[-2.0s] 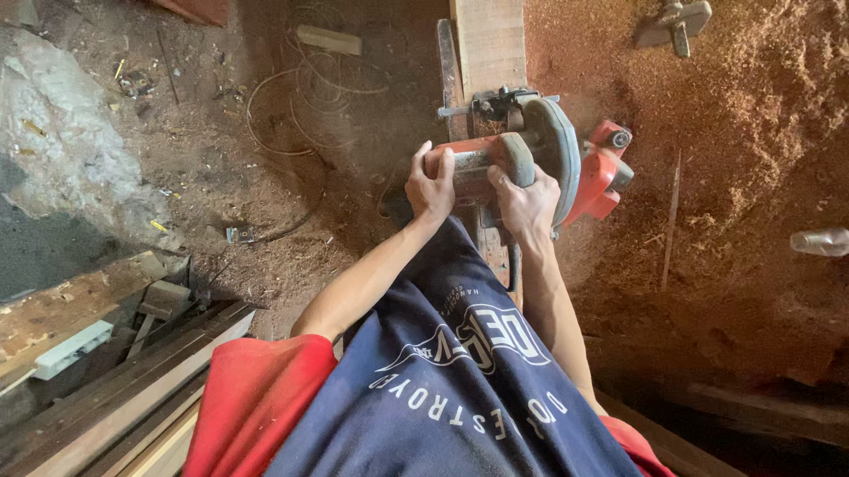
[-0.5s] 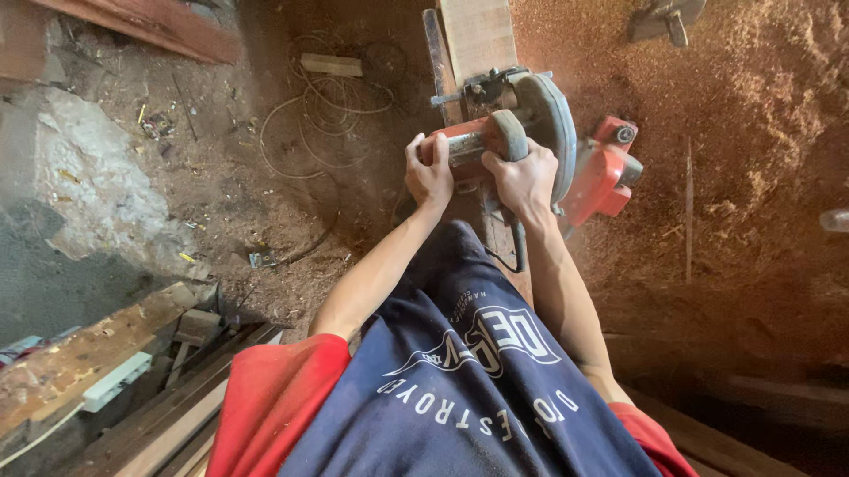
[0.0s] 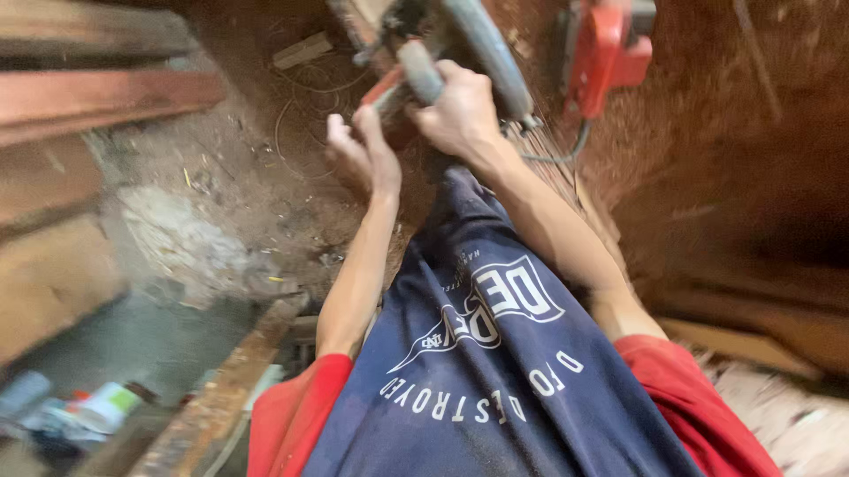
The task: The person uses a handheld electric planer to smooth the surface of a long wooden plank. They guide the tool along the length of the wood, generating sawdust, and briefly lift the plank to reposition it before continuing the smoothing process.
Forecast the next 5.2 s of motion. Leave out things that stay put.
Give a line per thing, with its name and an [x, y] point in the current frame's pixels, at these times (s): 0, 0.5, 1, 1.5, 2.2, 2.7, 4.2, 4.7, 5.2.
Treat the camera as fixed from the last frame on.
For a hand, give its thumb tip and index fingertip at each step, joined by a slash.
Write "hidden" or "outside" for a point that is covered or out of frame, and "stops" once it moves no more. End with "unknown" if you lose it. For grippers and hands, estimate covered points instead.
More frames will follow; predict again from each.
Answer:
red and grey circular saw: [431, 69] [474, 57] [467, 65] [440, 73] [437, 86] [437, 84] [420, 78] [412, 90] [406, 66]
left hand: [367, 115]/[356, 121] [437, 103]/[424, 83] [432, 67]/[430, 66] [442, 71]/[432, 71] [441, 65]/[430, 70] [442, 58]/[436, 65] [443, 70]/[419, 84] [363, 114]/[316, 126] [360, 91]/[343, 105]
right hand: [406, 104]/[425, 75] [440, 59]/[430, 71] [538, 127]/[522, 147] [514, 130]/[523, 128] [499, 144]/[517, 137] [479, 137]/[497, 127] [467, 154]/[494, 110] [393, 119]/[403, 99] [381, 98]/[397, 79]

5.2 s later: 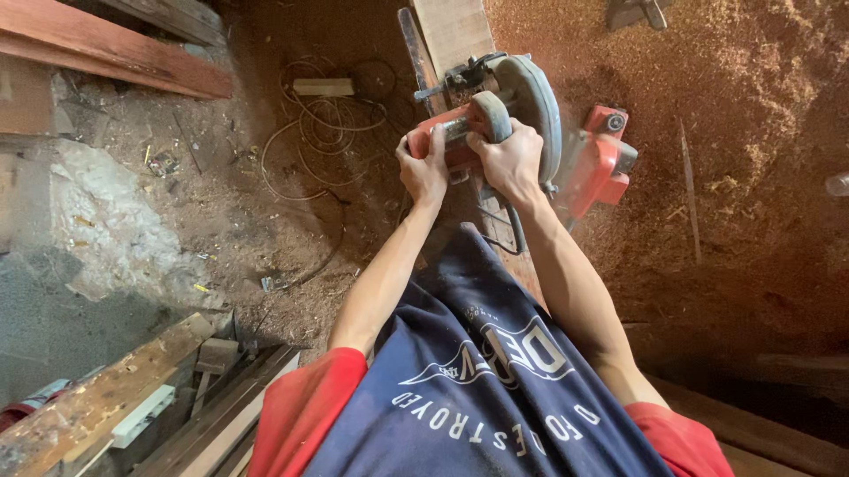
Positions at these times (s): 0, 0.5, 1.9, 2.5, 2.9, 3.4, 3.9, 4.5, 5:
red and grey circular saw: [488, 123] [486, 114] [477, 85] [472, 65] [469, 65] [471, 52] [470, 55] [462, 31] [455, 15]
left hand: [439, 128]/[407, 135] [437, 120]/[403, 128] [469, 117]/[426, 88] [425, 89]/[402, 99] [422, 81]/[391, 90] [417, 68]/[385, 77] [410, 56]/[386, 61] [405, 46]/[374, 57] [407, 33]/[371, 51]
right hand: [471, 137]/[484, 129] [468, 127]/[483, 120] [463, 93]/[477, 90] [457, 75]/[472, 71] [457, 66]/[471, 61] [463, 53]/[473, 48] [461, 45]/[465, 39] [457, 28]/[463, 28] [439, 19]/[452, 17]

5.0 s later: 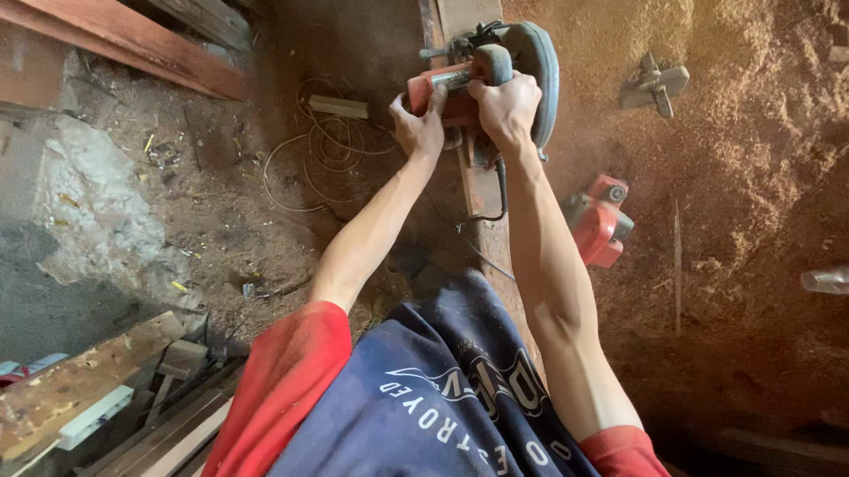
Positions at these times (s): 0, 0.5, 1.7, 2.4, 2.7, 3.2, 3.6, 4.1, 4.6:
red and grey circular saw: [488, 80] [486, 68] [483, 45] [483, 29] [483, 19] [484, 20] [494, 14] outside outside
left hand: [441, 87]/[402, 94] [441, 75]/[403, 80] [437, 53]/[397, 62] [434, 37]/[393, 47] [433, 30]/[395, 41] [429, 12]/[401, 25] outside outside/[405, 7] outside/[388, 7]
right hand: [475, 84]/[486, 82] [470, 70]/[479, 71] [468, 45]/[482, 42] [469, 27]/[482, 27] [470, 15]/[484, 16] [484, 8]/[488, 5] outside outside outside

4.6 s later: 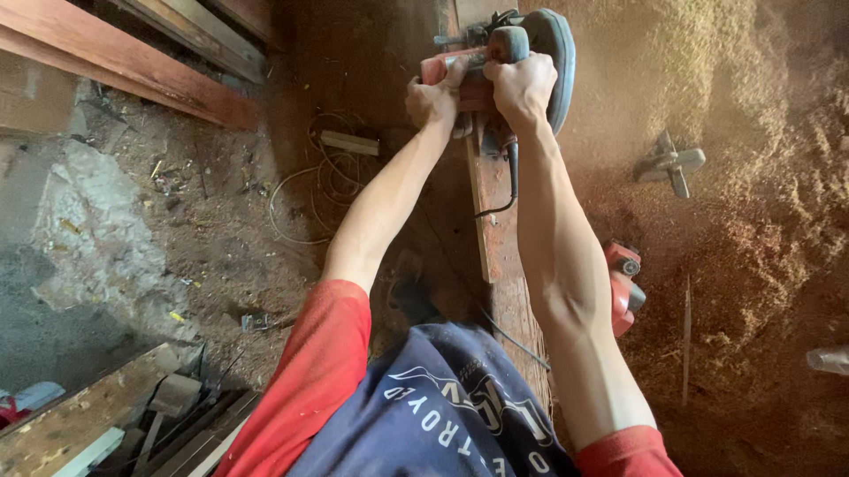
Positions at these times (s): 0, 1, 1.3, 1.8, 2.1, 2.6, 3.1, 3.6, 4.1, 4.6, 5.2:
red and grey circular saw: [504, 64] [502, 41] [504, 36] [511, 51] [523, 42] [522, 25] [511, 2] outside outside outside outside
left hand: [464, 61]/[417, 82] [463, 38]/[423, 59] [461, 33]/[421, 53] [460, 14]/[463, 14] [465, 8]/[464, 11] outside/[460, 3] outside outside/[417, 0] outside outside outside
right hand: [491, 67]/[505, 69] [486, 41]/[502, 41] [487, 38]/[502, 32] [498, 31]/[500, 31] [506, 20]/[509, 22] [503, 13]/[502, 17] outside outside outside outside outside

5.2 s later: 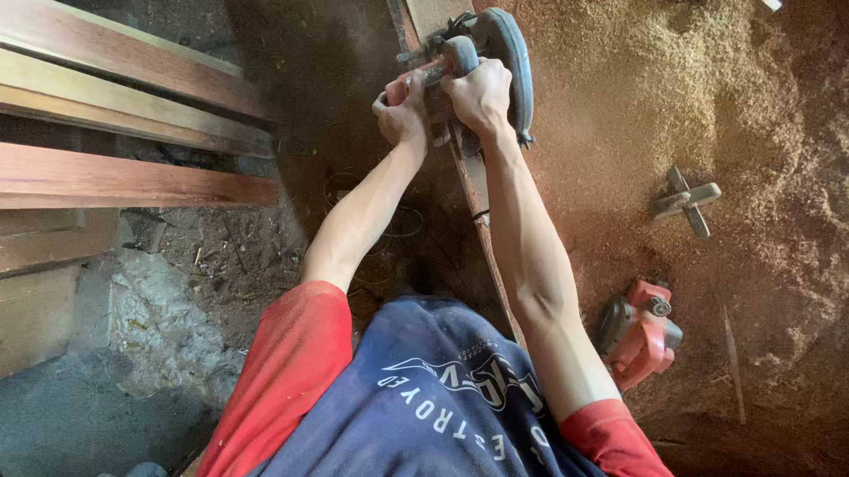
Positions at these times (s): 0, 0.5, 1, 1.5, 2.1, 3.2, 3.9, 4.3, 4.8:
red and grey circular saw: [463, 73] [460, 62] [458, 51] [455, 42] [451, 28] outside outside outside outside
left hand: [420, 72]/[390, 93] [417, 62]/[383, 84] [414, 51]/[381, 74] [412, 43]/[380, 67] [406, 29]/[377, 52] outside/[366, 26] outside/[362, 9] outside outside
right hand: [448, 79]/[457, 75] [443, 66]/[453, 62] [437, 54]/[447, 45] [436, 46]/[446, 38] [430, 31]/[441, 24] outside outside outside outside

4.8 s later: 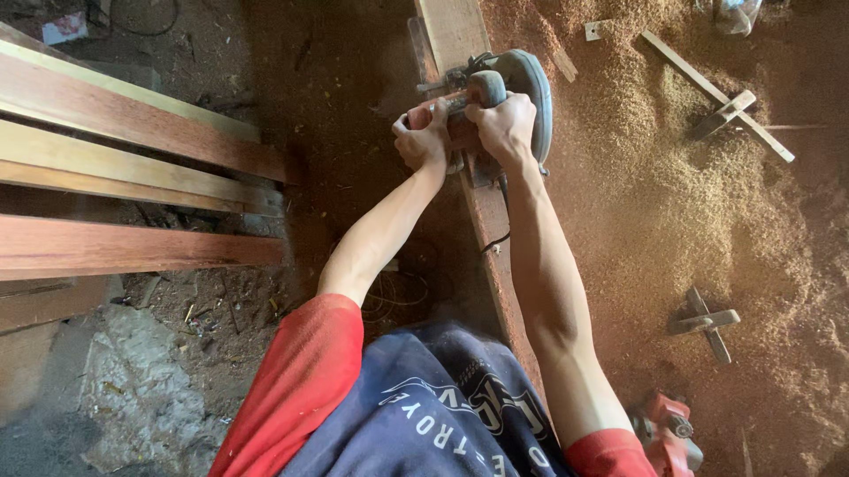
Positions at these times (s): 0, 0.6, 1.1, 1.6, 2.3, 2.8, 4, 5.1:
red and grey circular saw: [487, 105] [483, 89] [478, 67] [472, 45] [463, 17] outside outside outside
left hand: [444, 102]/[408, 118] [439, 85]/[402, 104] [436, 65]/[399, 85] [428, 43]/[395, 65] [422, 17]/[386, 41] outside/[383, 21] outside outside
right hand: [471, 110]/[484, 105] [469, 93]/[478, 92] [462, 70]/[475, 68] [455, 46]/[468, 45] [450, 15]/[460, 18] outside outside outside

